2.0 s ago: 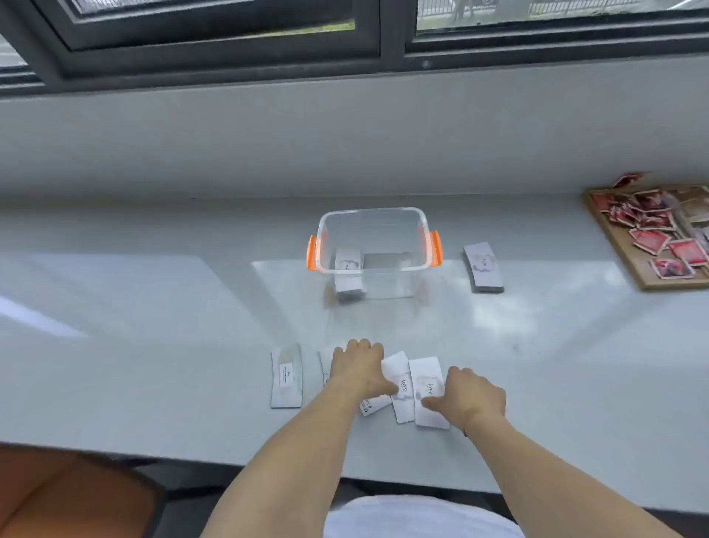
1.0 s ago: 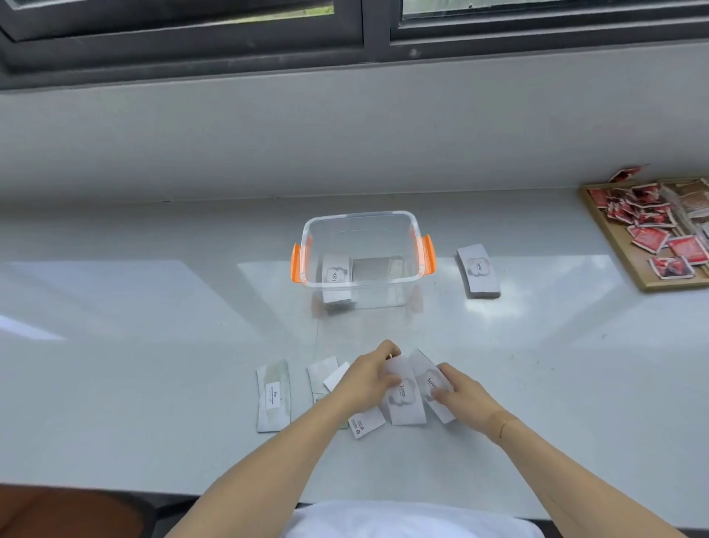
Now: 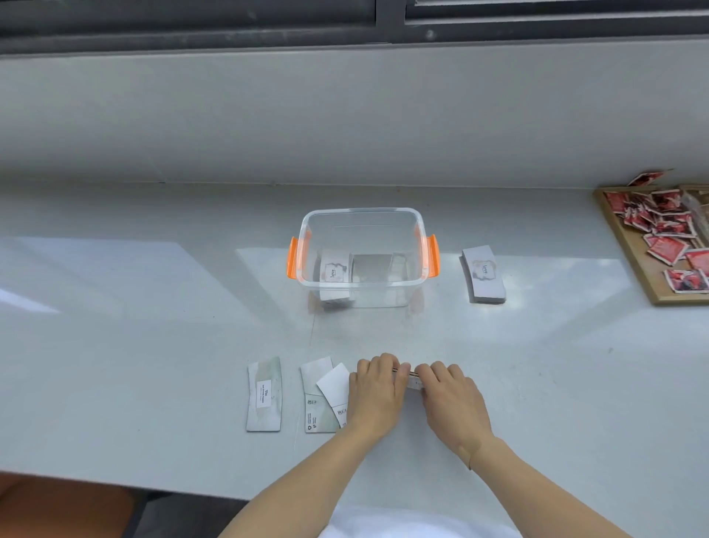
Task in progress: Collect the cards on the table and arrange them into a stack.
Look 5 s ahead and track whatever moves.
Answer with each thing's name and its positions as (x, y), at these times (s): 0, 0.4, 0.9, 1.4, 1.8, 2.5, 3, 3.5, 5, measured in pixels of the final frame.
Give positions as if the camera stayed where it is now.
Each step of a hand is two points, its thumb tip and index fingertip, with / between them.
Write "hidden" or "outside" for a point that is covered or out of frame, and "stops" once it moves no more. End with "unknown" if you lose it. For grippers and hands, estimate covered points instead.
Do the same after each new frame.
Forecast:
white card with small print: (340, 394) (340, 394) (354, 407) (362, 349) (402, 379) hidden hidden hidden hidden
pale green and white card: (317, 397) (317, 397) (317, 397) (317, 397) (317, 397) (317, 397) (321, 404) (325, 407) (403, 383)
left hand: (403, 363)/(397, 370) (394, 367)/(391, 359) (344, 401)/(353, 374) (332, 342)/(338, 340) (371, 381)/(399, 375) (370, 407)/(389, 367) (306, 401)/(336, 374) (311, 381)/(322, 370) (391, 410)/(403, 371)
right hand: (436, 391)/(422, 380) (418, 392)/(417, 385) (416, 388)/(411, 368) (406, 398)/(411, 356) (414, 410)/(414, 358) (415, 401)/(417, 393) (412, 394)/(411, 379) (412, 397)/(412, 378) (412, 412)/(414, 381)

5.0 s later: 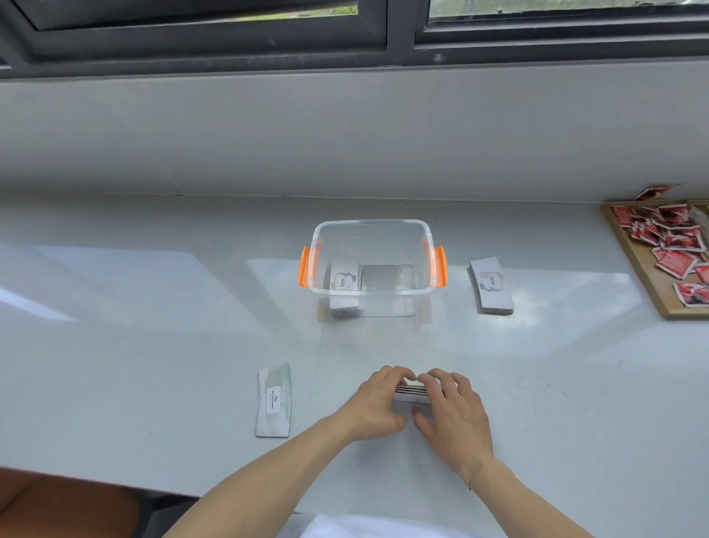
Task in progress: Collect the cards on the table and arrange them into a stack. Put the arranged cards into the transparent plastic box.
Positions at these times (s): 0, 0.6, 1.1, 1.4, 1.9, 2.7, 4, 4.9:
white printed card: (412, 395) (409, 394) (411, 393) (412, 395) (414, 396) (413, 377) (419, 394) (505, 343)
pale green labeled card: (274, 400) (272, 409) (313, 398) (376, 376) (416, 389) hidden hidden hidden
left hand: (399, 418)/(411, 379) (261, 399)/(298, 376) (294, 367)/(307, 368) (350, 365)/(359, 358) (394, 405)/(419, 380) (396, 379)/(412, 356) (410, 411)/(405, 359) (491, 339)/(489, 326)
right hand: (420, 421)/(422, 390) (421, 418)/(422, 392) (425, 416)/(422, 380) (425, 418)/(423, 368) (425, 418)/(421, 368) (401, 388)/(412, 388) (407, 412)/(405, 395) (522, 343)/(521, 329)

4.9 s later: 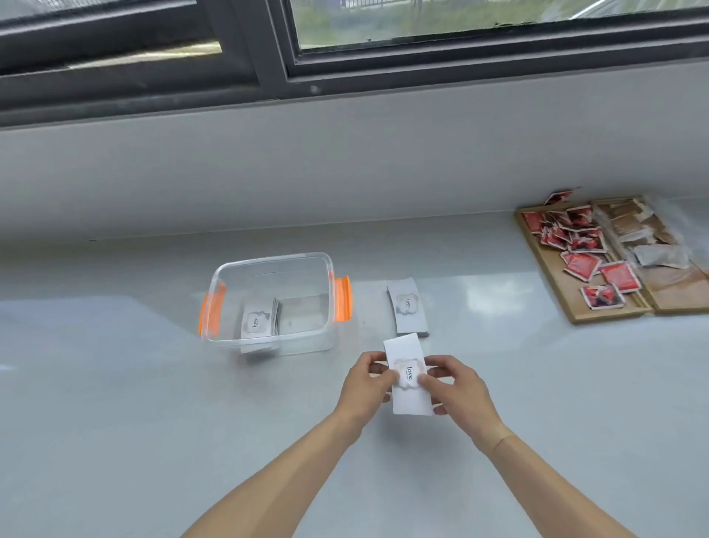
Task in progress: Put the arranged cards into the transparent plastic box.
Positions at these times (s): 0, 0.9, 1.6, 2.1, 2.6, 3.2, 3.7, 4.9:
white printed card: (408, 375) (404, 301) hidden hidden hidden hidden hidden hidden
stack of white cards: (408, 306) (408, 310) (404, 316) (365, 418) (290, 444) (282, 445) (281, 442) (292, 443)
left hand: (395, 372)/(393, 357) (394, 303)/(387, 296) (397, 330)/(402, 327) (356, 446)/(356, 387) (275, 458)/(281, 426) (275, 472)/(270, 411) (231, 419)/(236, 389) (287, 469)/(296, 426)
right hand: (423, 373)/(422, 359) (412, 300)/(419, 288) (399, 327)/(411, 312) (383, 432)/(369, 404) (304, 457)/(287, 434) (292, 466)/(295, 441) (291, 461)/(295, 440) (303, 465)/(300, 441)

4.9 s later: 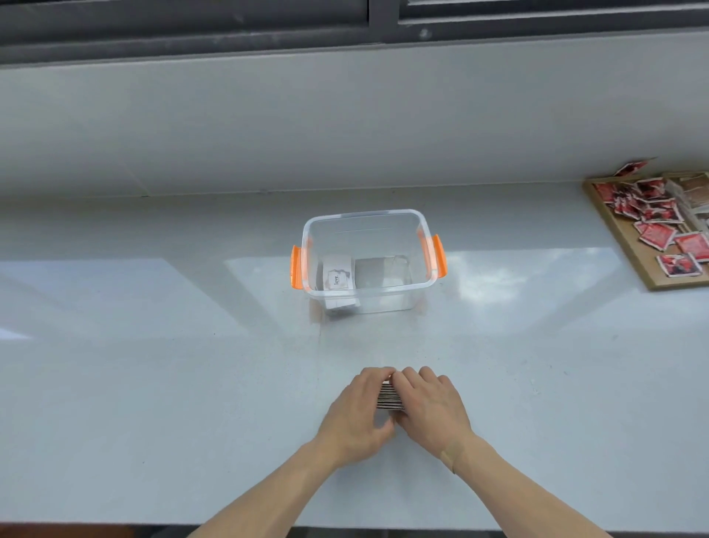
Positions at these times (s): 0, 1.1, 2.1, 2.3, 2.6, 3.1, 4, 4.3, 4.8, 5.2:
stack of white cards: (390, 395) (410, 393) (399, 381) (415, 389) (410, 391) (417, 398) (401, 382) (406, 371) (414, 294) (388, 222)
left hand: (395, 417)/(398, 377) (387, 405)/(392, 382) (392, 397)/(402, 361) (400, 402)/(414, 361) (401, 407)/(404, 354) (419, 428)/(407, 363) (386, 403)/(376, 351) (395, 388)/(397, 362) (406, 303)/(397, 281) (383, 226)/(378, 219)
right hand: (403, 416)/(398, 393) (423, 433)/(444, 377) (397, 402)/(399, 376) (407, 402)/(407, 377) (400, 404)/(405, 378) (398, 406)/(403, 381) (407, 401)/(409, 376) (411, 388)/(411, 360) (419, 294)/(411, 277) (428, 192)/(422, 186)

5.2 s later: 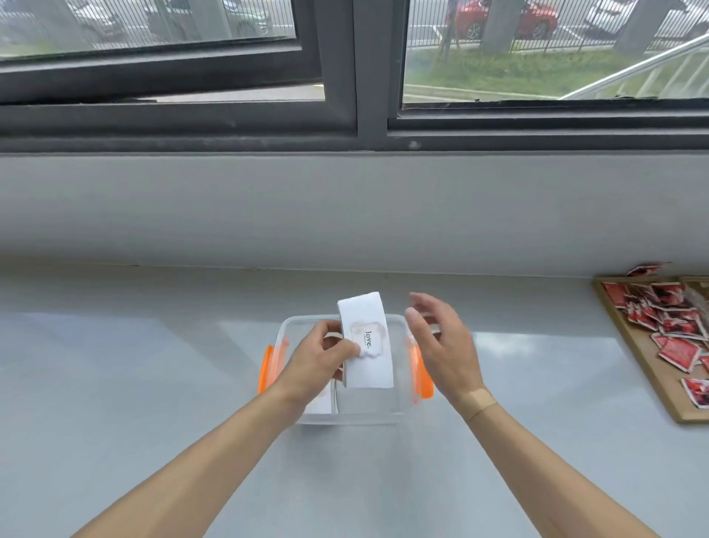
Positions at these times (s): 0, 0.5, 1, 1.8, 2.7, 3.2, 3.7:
stack of white cards: (366, 341) (360, 354) (369, 376) (380, 381) stops
left hand: (358, 348)/(355, 333) (355, 357)/(347, 346) (368, 373)/(357, 367) (375, 377)/(372, 383) (371, 382)/(369, 382) (375, 382)/(372, 389) (374, 383)/(367, 389)
right hand: (409, 315)/(406, 300) (398, 334)/(403, 305) stops

